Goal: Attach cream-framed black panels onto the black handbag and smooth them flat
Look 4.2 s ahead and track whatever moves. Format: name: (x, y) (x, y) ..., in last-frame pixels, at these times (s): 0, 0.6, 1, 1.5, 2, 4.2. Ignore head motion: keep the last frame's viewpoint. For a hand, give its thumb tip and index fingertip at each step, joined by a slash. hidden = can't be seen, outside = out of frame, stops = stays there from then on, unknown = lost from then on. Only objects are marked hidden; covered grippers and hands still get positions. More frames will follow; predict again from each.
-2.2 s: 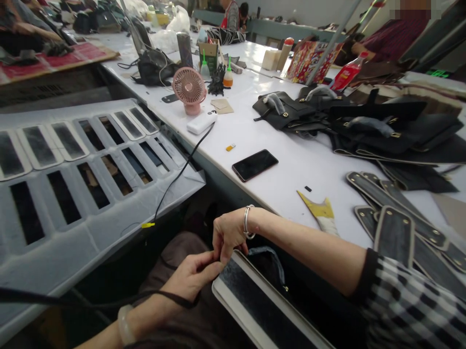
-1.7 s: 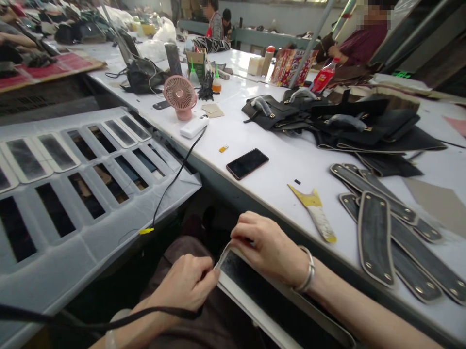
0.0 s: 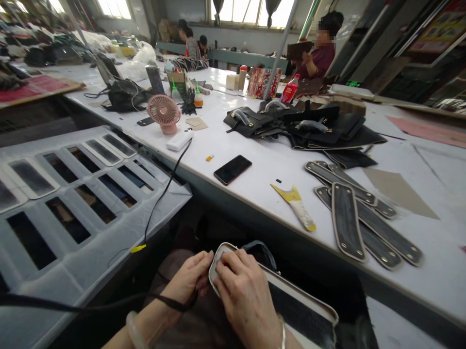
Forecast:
black handbag with cream-edged base: (280, 305) (281, 300) (273, 294) (268, 290) (271, 300) (267, 301)
left hand: (215, 253)/(211, 267) (221, 253)/(212, 268) (223, 256)/(214, 266) (221, 261)/(213, 267) (222, 259)/(224, 233) (298, 312)/(313, 304)
right hand: (217, 273)/(212, 275) (231, 250)/(224, 261) (216, 255)/(215, 255) (221, 256)/(214, 257) (237, 226)/(235, 225) (277, 250)/(275, 254)

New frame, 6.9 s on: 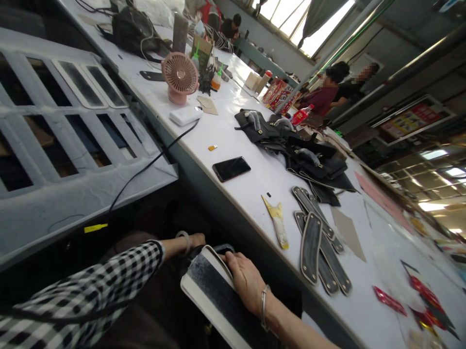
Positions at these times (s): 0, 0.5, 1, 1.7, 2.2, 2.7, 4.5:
black handbag with cream-edged base: (222, 305) (223, 306) (220, 303) (228, 314) (224, 307) (236, 302) (214, 279)
right hand: (228, 251)/(213, 264) (216, 248)/(203, 244) (211, 249)/(200, 237) (261, 300)/(246, 279) (252, 292)/(240, 273) unknown

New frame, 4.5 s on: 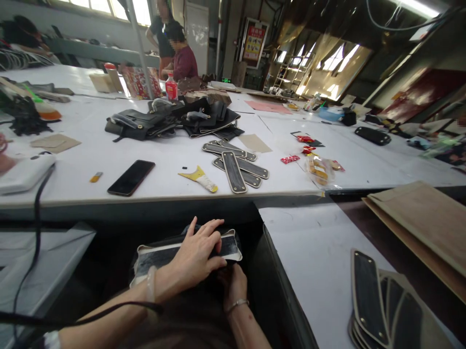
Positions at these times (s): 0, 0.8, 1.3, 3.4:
black handbag with cream-edged base: (186, 260) (196, 259) (191, 261) (191, 259)
left hand: (221, 262)/(216, 253) (185, 268)/(187, 273) (160, 277)/(164, 283) (111, 223)/(114, 219)
right hand: (236, 254)/(230, 259) (198, 295)/(197, 273) (176, 304)/(173, 283) (257, 253)/(251, 254)

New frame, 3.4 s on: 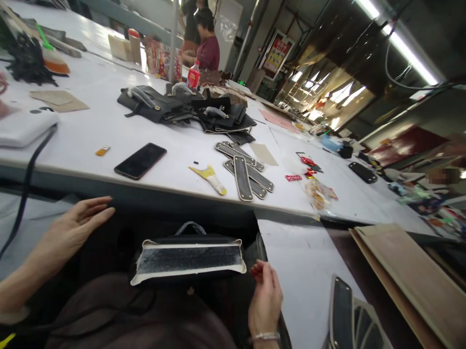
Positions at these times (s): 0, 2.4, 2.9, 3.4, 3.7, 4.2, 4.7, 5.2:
black handbag with cream-edged base: (191, 261) (184, 272) (188, 265) (186, 268) (191, 263) stops
yellow scraper with taped handle: (210, 177) hidden hidden (253, 270) (282, 311) (250, 291) (245, 290) (242, 284)
left hand: (118, 207)/(118, 202) (233, 285)/(262, 249) (273, 258)/(253, 277) (236, 264)/(248, 272) (239, 262)/(253, 271) (241, 263)/(258, 261) (241, 265)/(259, 260) (240, 261)/(259, 259)

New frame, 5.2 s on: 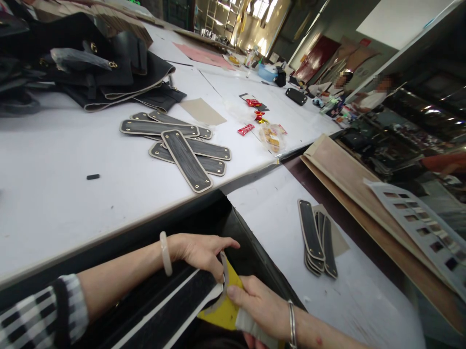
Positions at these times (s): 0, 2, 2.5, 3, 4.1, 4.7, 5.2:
black handbag with cream-edged base: (166, 312) (152, 348) outside (163, 338) outside outside outside
yellow scraper with taped handle: (233, 308) (225, 264) (213, 252) (203, 241) (224, 255) (224, 260) (224, 270)
left hand: (220, 286)/(241, 249) (208, 268)/(203, 289) (208, 266)/(214, 271) (208, 268)/(204, 287) (205, 268)/(208, 259) (207, 266)/(207, 262) (206, 274)/(205, 274)
right hand: (225, 284)/(225, 304) (220, 248)/(201, 264) unknown

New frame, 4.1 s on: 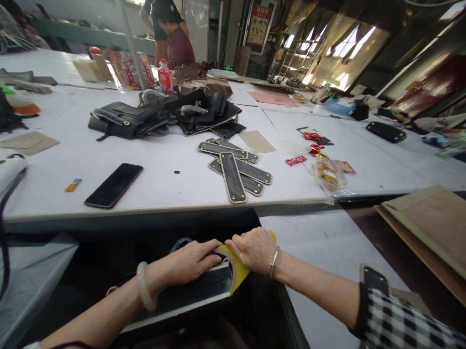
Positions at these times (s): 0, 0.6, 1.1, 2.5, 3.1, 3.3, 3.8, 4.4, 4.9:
black handbag with cream-edged base: (178, 293) (173, 294) (170, 298) (148, 309) (147, 302) (143, 306) (140, 307) stops
yellow scraper with taped handle: (239, 262) (237, 267) (235, 275) (209, 252) (132, 272) (126, 274) (134, 271) (147, 274) (156, 271)
left hand: (220, 257)/(225, 255) (222, 256)/(224, 258) (220, 263)/(219, 267) (92, 302)/(126, 280) (92, 300)/(79, 278) (91, 302)/(100, 273) (97, 301)/(109, 272) (102, 298)/(120, 267) (102, 298)/(126, 282)
right hand: (228, 241)/(239, 249) (228, 245)/(239, 253) (225, 253)/(236, 261) (207, 269)/(205, 233) (106, 268)/(133, 260) (96, 278)/(125, 264) (100, 282)/(128, 263) (117, 275)/(143, 265) (136, 258)/(162, 260)

